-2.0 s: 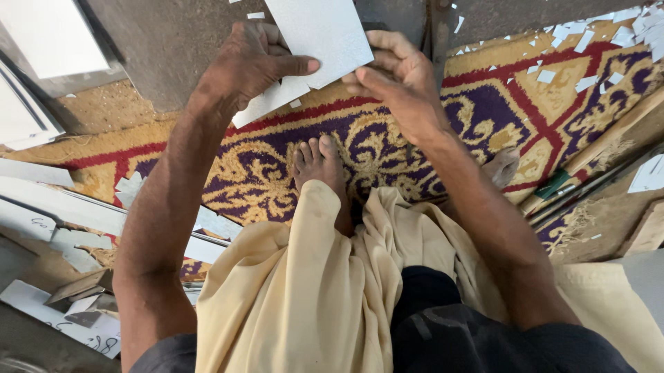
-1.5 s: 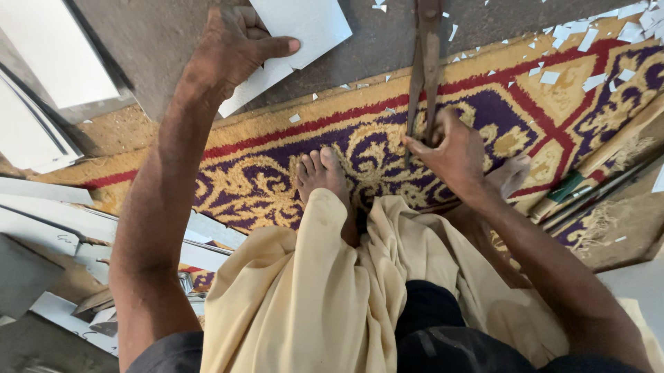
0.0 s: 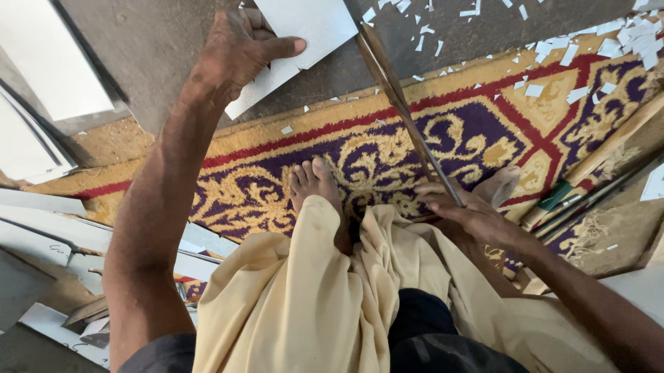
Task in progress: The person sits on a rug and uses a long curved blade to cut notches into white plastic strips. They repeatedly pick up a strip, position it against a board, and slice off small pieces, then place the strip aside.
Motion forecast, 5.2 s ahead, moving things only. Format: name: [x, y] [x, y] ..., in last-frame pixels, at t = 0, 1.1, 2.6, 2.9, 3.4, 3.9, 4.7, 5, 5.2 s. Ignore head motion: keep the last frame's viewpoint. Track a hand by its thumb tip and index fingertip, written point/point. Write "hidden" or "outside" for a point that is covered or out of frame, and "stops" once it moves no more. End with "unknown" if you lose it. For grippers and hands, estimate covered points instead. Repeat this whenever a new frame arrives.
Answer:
long white sheet strip: [307, 23] [319, 27] outside outside [269, 35] [313, 38] [320, 51] stops
long rusty metal shears: [399, 104] [384, 90] [386, 86] [386, 99] [370, 85] [353, 86] [357, 89] [366, 87] [364, 86]
left hand: [301, 47]/[289, 32] [308, 44]/[293, 25] outside [274, 13]/[246, 8] [313, 137]/[303, 115] [336, 177]/[325, 156] [336, 181]/[328, 153] stops
right hand: [431, 203]/[420, 189] [416, 171]/[420, 153] [402, 157]/[403, 162] [432, 180]/[438, 146] [442, 150]/[447, 104] [429, 142]/[438, 102] [420, 139]/[431, 105] [428, 126]/[445, 121] [427, 129]/[447, 125]

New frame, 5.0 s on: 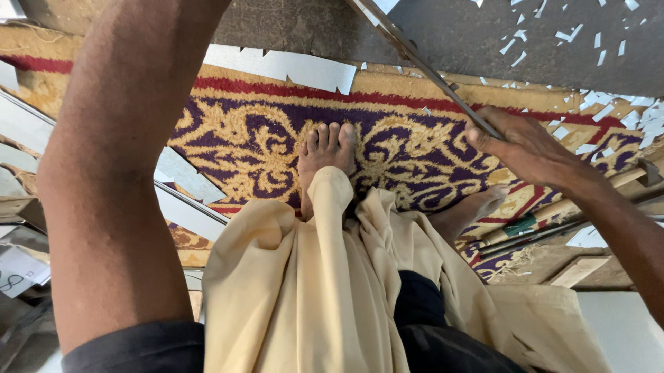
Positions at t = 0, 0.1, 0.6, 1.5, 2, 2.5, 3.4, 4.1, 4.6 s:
long white sheet strip: [382, 5] [382, 4] [389, 1] outside outside outside outside outside outside
long rusty metal shears: [425, 68] [423, 67] [418, 67] [415, 74] [431, 84] [433, 88] [512, 95] [542, 95] [519, 84]
right hand: [470, 134]/[473, 132] [465, 136]/[473, 137] [465, 132]/[465, 126] [449, 156]/[452, 134] [443, 146]/[445, 130] [432, 164]/[431, 163] [449, 172]/[459, 137] [465, 162]/[460, 127] [442, 150]/[455, 117]

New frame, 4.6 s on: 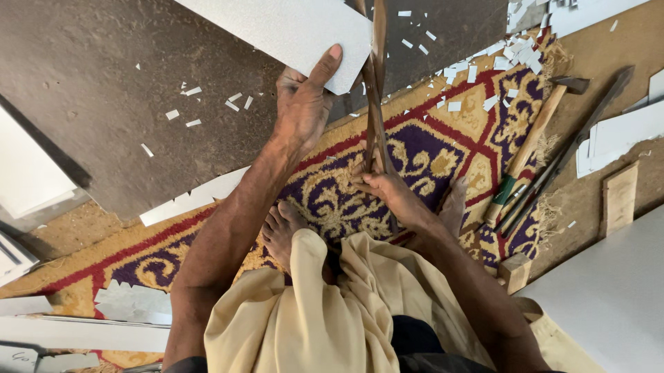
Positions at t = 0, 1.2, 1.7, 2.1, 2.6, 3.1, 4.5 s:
long white sheet strip: [280, 26] [272, 37] outside [245, 45] outside outside [145, 15]
long rusty metal shears: [375, 102] [390, 111] [378, 128] [380, 122] [381, 113] stops
left hand: [336, 60]/[324, 74] [317, 70]/[302, 86] [314, 78]/[318, 69] [424, 181]/[433, 186] [59, 130]/outside [165, 126]/[148, 123] [229, 111]/[160, 91]
right hand: [367, 176]/[368, 144] [403, 180]/[399, 159] [387, 147]/[395, 138] [251, 106]/[250, 52] unknown

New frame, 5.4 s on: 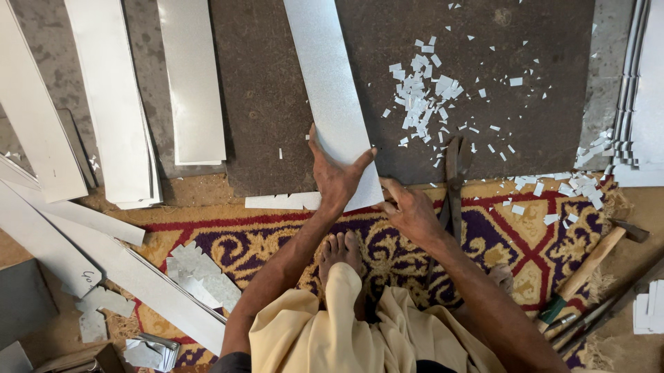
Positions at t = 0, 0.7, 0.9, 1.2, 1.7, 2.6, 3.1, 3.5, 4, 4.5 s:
long white sheet strip: [327, 78] [348, 166] [352, 164] [351, 159] [374, 142] [421, 122] [424, 122] [427, 126] [424, 127] [411, 123]
left hand: [372, 155]/[313, 127] [349, 170]/[350, 170] [361, 196]/[364, 194] [366, 196]/[369, 197] [391, 173]/[394, 176] [441, 152]/[443, 158] [444, 152]/[446, 159] [447, 152]/[448, 157] [441, 153]/[443, 157] [428, 156]/[425, 161]
right hand: [381, 203]/[379, 179] [384, 208]/[381, 189] [389, 206]/[387, 186] [391, 202]/[388, 183] [431, 259]/[467, 240] [442, 242]/[438, 223] [447, 231]/[436, 228] [445, 230]/[425, 238] [443, 232]/[430, 252] [438, 235]/[431, 259]

